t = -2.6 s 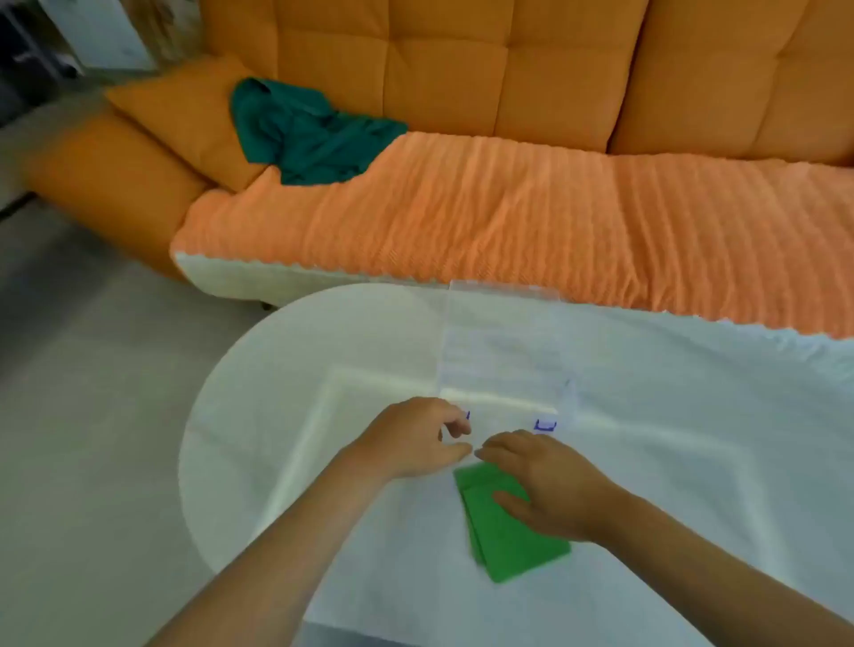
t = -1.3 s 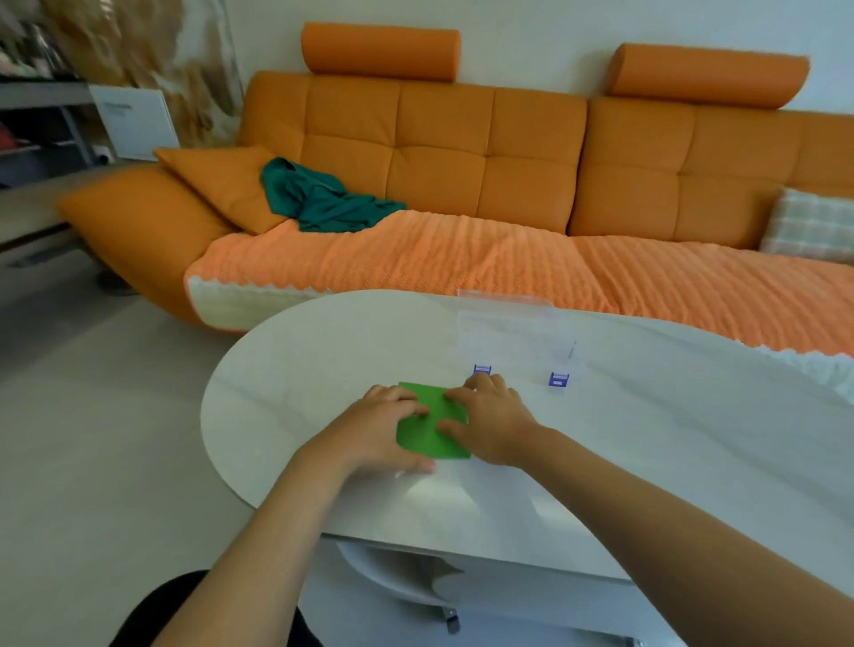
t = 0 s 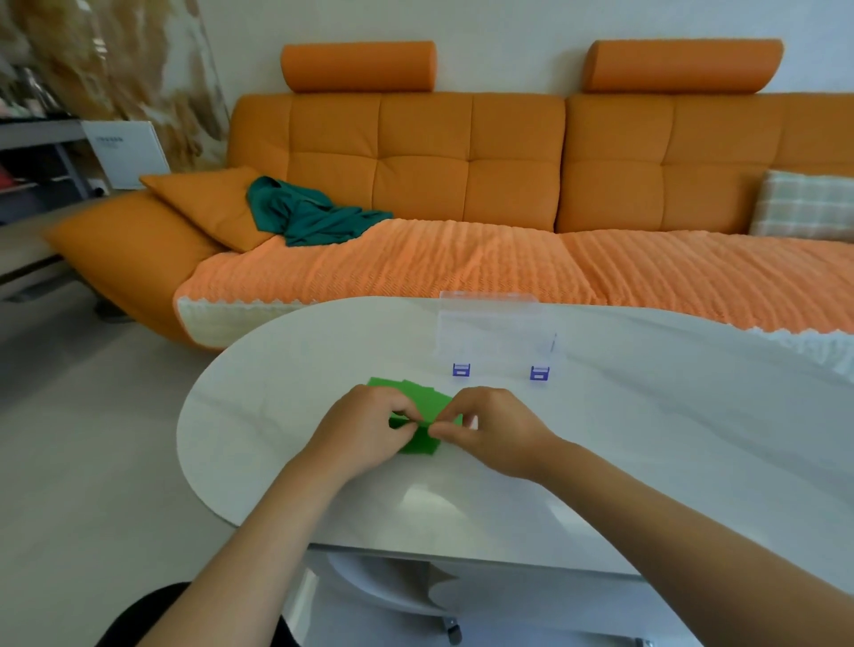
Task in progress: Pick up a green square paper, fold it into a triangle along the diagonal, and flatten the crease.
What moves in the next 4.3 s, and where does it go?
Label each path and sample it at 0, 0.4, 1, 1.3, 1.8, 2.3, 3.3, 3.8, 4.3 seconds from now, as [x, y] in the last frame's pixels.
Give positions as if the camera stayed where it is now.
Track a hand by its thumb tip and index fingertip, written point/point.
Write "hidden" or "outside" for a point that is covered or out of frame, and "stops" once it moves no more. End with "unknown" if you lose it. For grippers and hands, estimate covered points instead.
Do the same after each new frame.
green square paper: [422, 411] [497, 422] [539, 427] [525, 423] [523, 402] [512, 401] [507, 400] [509, 404] [515, 412]
left hand: [415, 421]/[425, 417] [493, 422]/[498, 418] [514, 439]/[523, 415] [461, 421]/[464, 378] [511, 410]/[508, 412] [504, 389]/[504, 381] [498, 385]/[501, 361] [499, 389]/[506, 366] [504, 394]/[514, 375]
right hand: [432, 424]/[438, 427] [543, 391]/[535, 398] [548, 410]/[550, 412] [541, 402]/[540, 400] [537, 397]/[533, 393] [520, 394]/[517, 394] [522, 383]/[506, 373] [520, 382]/[500, 372] [517, 389]/[512, 399]

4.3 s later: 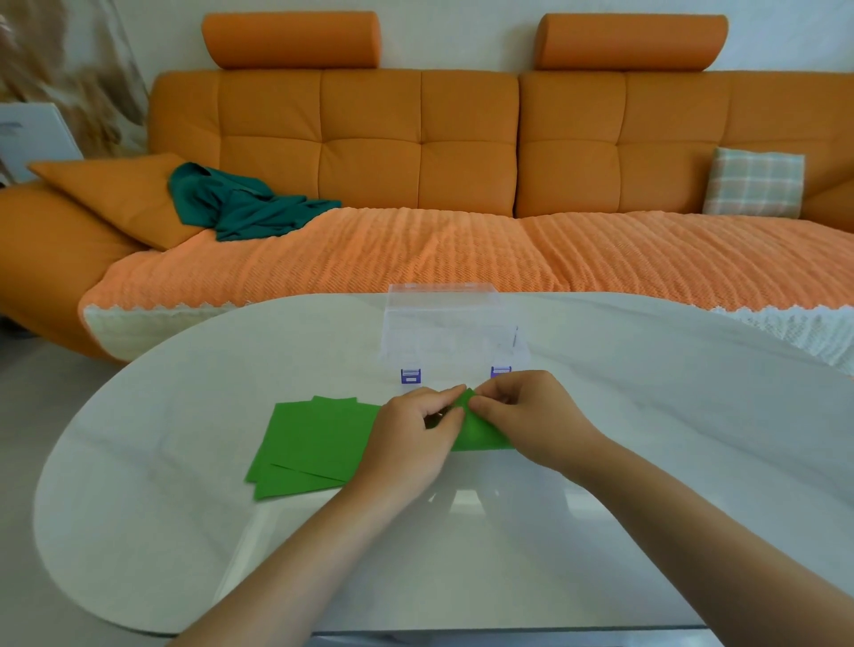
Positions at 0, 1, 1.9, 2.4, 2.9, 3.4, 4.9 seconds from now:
green square paper: [472, 426] [470, 444] [472, 448] [472, 447] [467, 457] [478, 450] [480, 453]
left hand: [459, 405]/[470, 382] [469, 455]/[476, 441] [497, 522]/[480, 464] [497, 527]/[490, 462] [457, 514]/[425, 489] [430, 496]/[413, 476] [470, 461]/[476, 434]
right hand: [474, 397]/[469, 411] [486, 416]/[460, 409] [486, 441]/[473, 437] [507, 495]/[491, 481] [502, 490]/[489, 483] [515, 483]/[503, 480] [497, 474]/[487, 446]

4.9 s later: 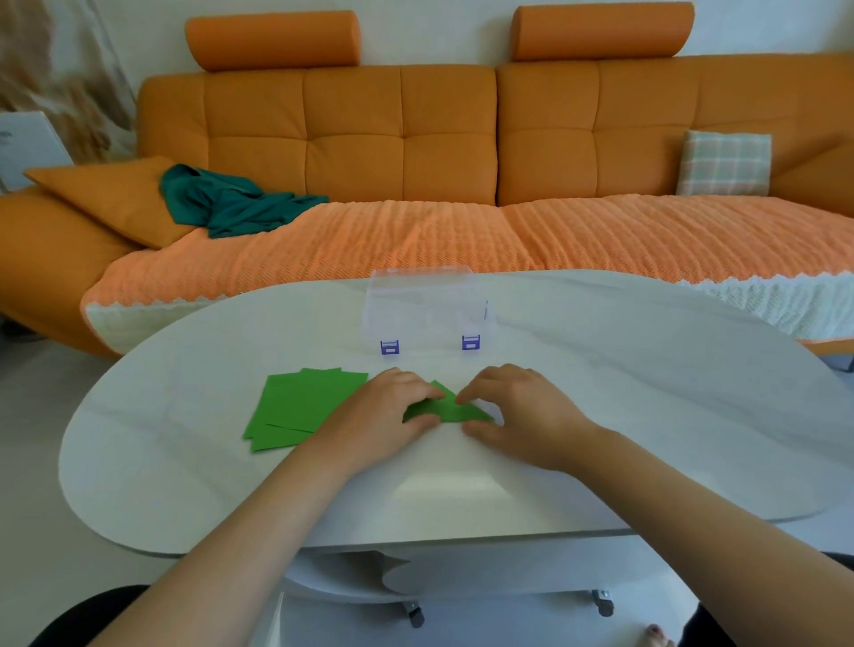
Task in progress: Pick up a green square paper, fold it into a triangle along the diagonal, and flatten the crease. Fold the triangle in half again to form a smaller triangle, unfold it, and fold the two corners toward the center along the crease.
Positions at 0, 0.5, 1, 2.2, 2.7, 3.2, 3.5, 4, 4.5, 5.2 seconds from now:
green square paper: [447, 406] [445, 393] [442, 404] [428, 381] [431, 370] [429, 400] [409, 373] [414, 356] [427, 368] [444, 383]
left hand: [439, 412]/[444, 391] [431, 390]/[433, 399] [434, 388]/[441, 395] [424, 376]/[422, 381] [367, 375]/[366, 384] [422, 380]/[429, 381] [394, 356]/[404, 365] [406, 368]/[411, 354] [417, 360]/[435, 375] [420, 375]/[427, 358]
right hand: [461, 421]/[454, 400] [461, 389]/[454, 391] [451, 384]/[447, 391] [429, 372]/[429, 373] [466, 346]/[459, 349] [446, 363]/[429, 335] [469, 364]/[426, 334] [429, 379]/[429, 372] [434, 367]/[437, 366] [447, 368]/[446, 377]

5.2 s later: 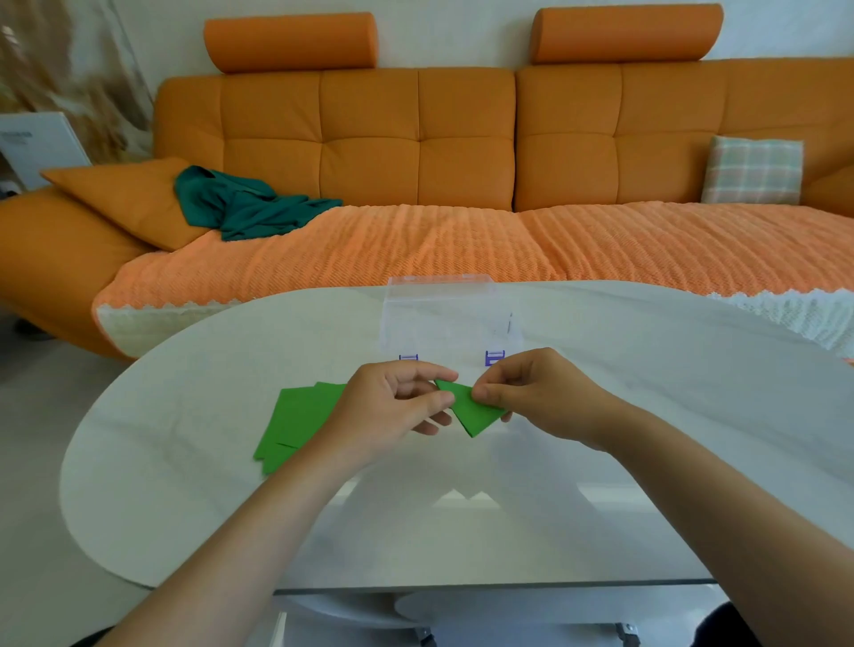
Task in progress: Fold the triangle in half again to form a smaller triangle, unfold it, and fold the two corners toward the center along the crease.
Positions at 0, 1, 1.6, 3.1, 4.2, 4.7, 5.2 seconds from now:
green square paper: [471, 407] [476, 445] [475, 449] [492, 431] [492, 447] [486, 441] [477, 441]
left hand: [445, 398]/[454, 379] [450, 431]/[458, 433] [443, 441]/[472, 450] [482, 479]/[492, 455] [513, 465]/[512, 428] [495, 491]/[501, 462] [494, 455]/[495, 435]
right hand: [474, 390]/[473, 400] [471, 426]/[476, 433] [467, 430]/[471, 427] [484, 439]/[480, 412] [492, 424]/[492, 404] [491, 426]/[490, 407] [486, 424]/[484, 418]

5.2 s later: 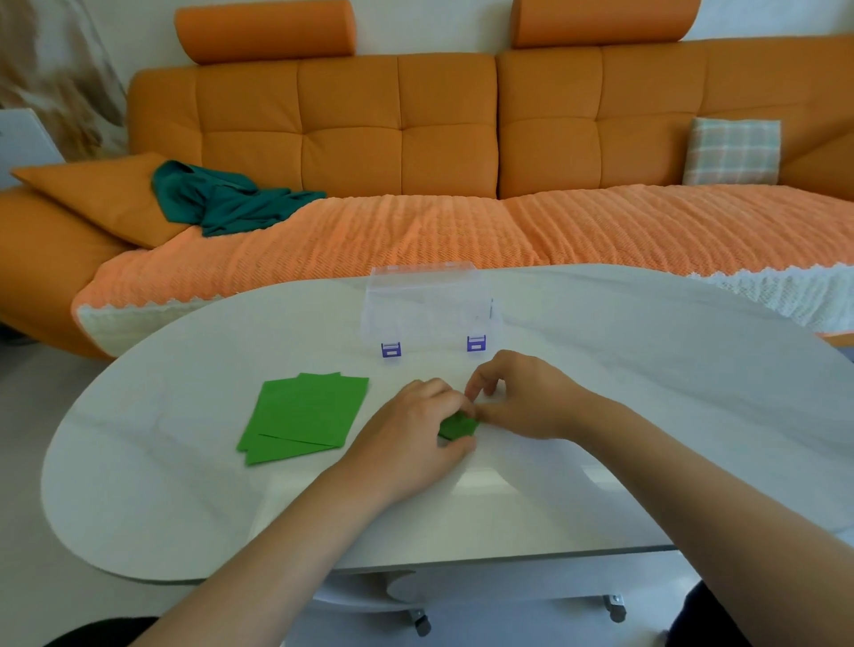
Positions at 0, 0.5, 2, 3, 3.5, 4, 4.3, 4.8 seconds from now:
green square paper: [458, 424] [438, 406] [420, 407] [419, 394] [450, 382] [423, 366] [417, 353] [396, 310]
left hand: [474, 437]/[475, 417] [431, 381]/[442, 390] [406, 384]/[411, 394] [408, 374]/[420, 381] [407, 397]/[415, 407] [406, 363]/[410, 371] [388, 363]/[382, 377] [353, 331]/[344, 308]
right hand: [467, 407]/[465, 402] [462, 384]/[460, 391] [446, 385]/[445, 393] [447, 381]/[448, 389] [451, 352]/[450, 362] [425, 355]/[424, 354] [429, 354]/[431, 357] [407, 308]/[408, 302]

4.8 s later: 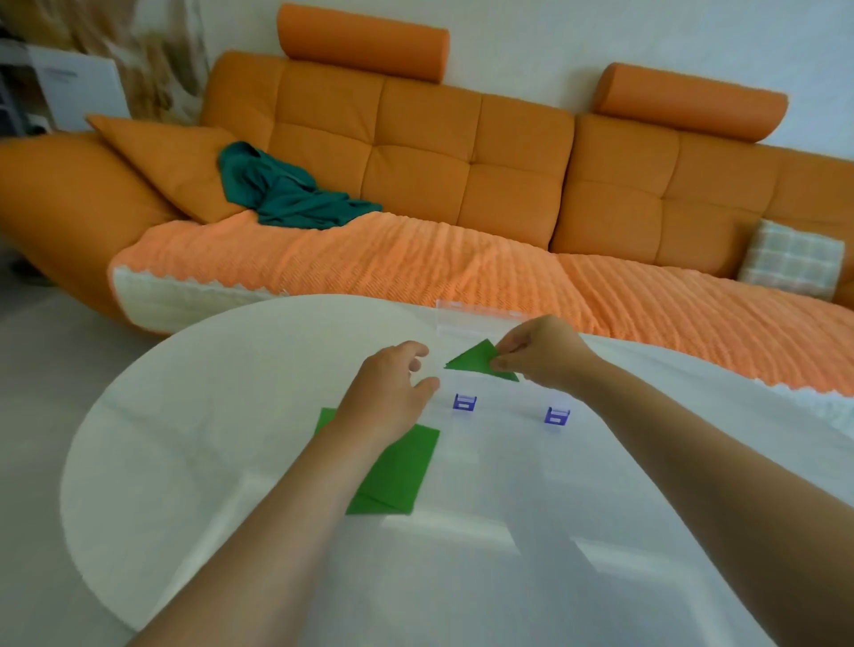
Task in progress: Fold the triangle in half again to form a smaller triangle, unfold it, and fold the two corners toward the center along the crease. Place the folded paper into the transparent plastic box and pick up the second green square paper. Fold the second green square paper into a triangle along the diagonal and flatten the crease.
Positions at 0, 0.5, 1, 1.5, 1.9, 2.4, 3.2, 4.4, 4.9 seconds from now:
green square paper: [394, 467] [394, 467] [394, 467] [369, 476] [373, 467] [495, 492] [582, 515] [581, 481] [571, 472]
left hand: [436, 376]/[427, 347] [447, 381]/[438, 349] [428, 382]/[424, 352] [375, 493]/[374, 420] [371, 460]/[373, 423] [462, 481]/[473, 476] [530, 506]/[513, 502] [515, 439]/[525, 423] [512, 434]/[524, 409]
right hand: [493, 361]/[494, 356] [478, 367]/[513, 372] [481, 342]/[484, 336] [389, 499]/[381, 442] [421, 456]/[396, 421] [526, 496]/[486, 470] [529, 466]/[534, 457] [537, 446]/[528, 447] [540, 431]/[515, 412]

